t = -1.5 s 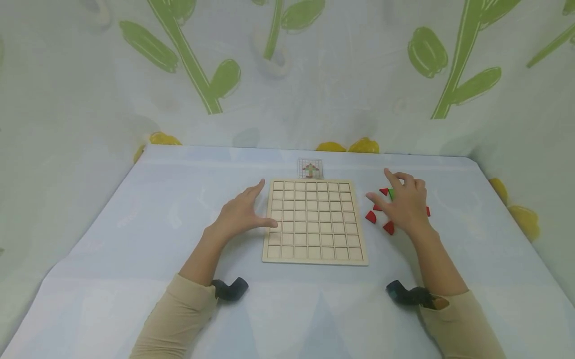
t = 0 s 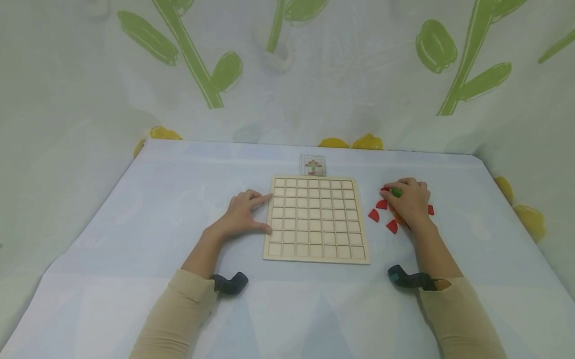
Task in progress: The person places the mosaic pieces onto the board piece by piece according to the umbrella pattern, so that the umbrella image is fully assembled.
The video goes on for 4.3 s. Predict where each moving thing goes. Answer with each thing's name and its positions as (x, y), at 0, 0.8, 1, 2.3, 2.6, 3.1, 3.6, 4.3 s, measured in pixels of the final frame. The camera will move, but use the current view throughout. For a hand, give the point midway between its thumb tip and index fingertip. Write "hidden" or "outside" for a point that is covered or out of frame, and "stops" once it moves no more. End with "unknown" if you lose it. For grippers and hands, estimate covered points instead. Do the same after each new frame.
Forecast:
red triangle mosaic piece: (385, 188) (384, 188) (384, 189) (365, 180) (361, 179) (353, 177) (344, 176) (331, 177)
right hand: (386, 189) (390, 188) (388, 188) (367, 179) (362, 178) (355, 176) (345, 177) (332, 178)

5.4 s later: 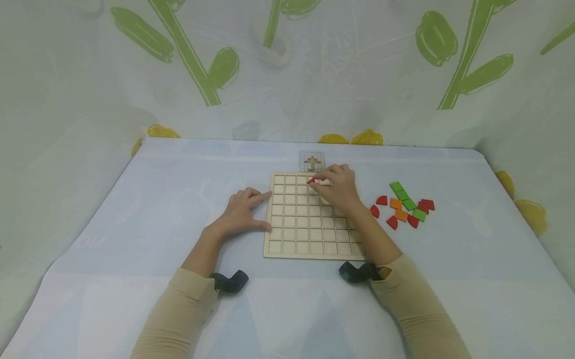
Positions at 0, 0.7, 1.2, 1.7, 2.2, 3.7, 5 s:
red triangle mosaic piece: (312, 181) (304, 187) (302, 189) (301, 190) (305, 186) (314, 189) (314, 190)
right hand: (311, 183) (301, 188) (299, 190) (299, 190) (304, 186) (312, 189) (349, 191)

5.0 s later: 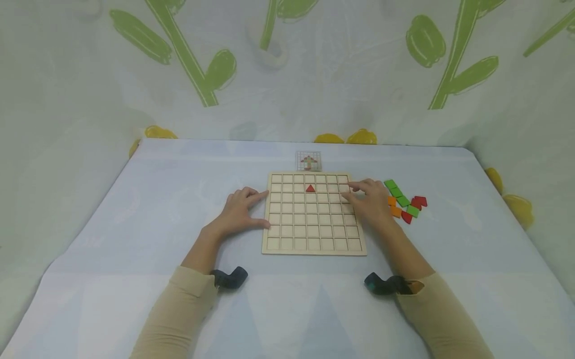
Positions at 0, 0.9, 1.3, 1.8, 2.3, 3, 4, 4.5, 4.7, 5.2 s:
red quarter-circle mosaic piece: (376, 197) (376, 197) (376, 197) (374, 193) (357, 189) (332, 186) (304, 191) (299, 196) stops
right hand: (344, 188) (373, 193) (376, 196) (375, 194) (357, 188) (331, 188) (302, 193) (297, 197) (296, 198) (301, 197)

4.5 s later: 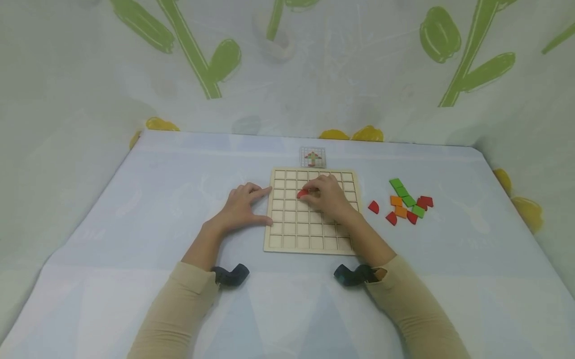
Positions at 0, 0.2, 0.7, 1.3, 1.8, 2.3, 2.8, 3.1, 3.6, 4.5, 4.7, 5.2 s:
red quarter-circle mosaic piece: (374, 206) (374, 206) (374, 206) (374, 206) (374, 206) (374, 206) (374, 205) (374, 204) (372, 202) (355, 193) (350, 193) (335, 193)
right hand: (300, 195) (300, 195) (305, 194) (323, 196) (339, 198) (360, 201) (371, 204) (371, 204) (369, 202) (351, 194) (346, 193) (330, 194)

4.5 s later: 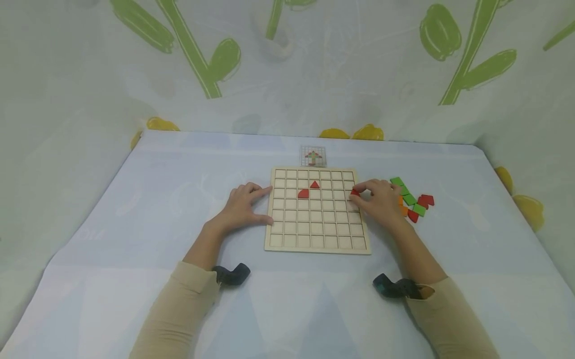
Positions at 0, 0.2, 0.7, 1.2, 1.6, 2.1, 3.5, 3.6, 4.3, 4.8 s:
red quarter-circle mosaic piece: (356, 191) (350, 192) (336, 191) (329, 192) stops
right hand: (352, 193) (347, 192) (331, 193) (324, 194) (323, 195) (323, 195) (359, 204) (361, 205) (389, 214) (387, 216)

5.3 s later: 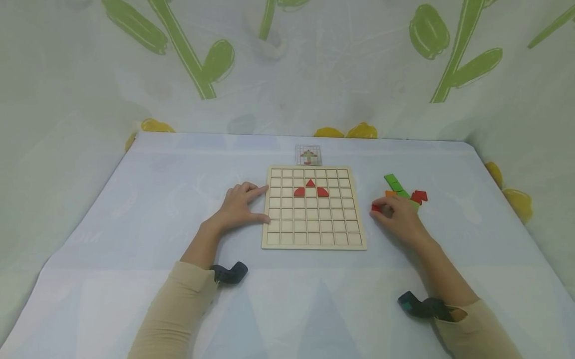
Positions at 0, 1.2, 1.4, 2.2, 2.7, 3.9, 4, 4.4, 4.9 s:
red quarter-circle mosaic piece: (377, 207) (344, 199) (339, 200) (334, 200) (333, 200) hidden hidden hidden hidden
right hand: (371, 210) (338, 202) (334, 202) (328, 202) (314, 198) (296, 195) (296, 195) (306, 192) (322, 191)

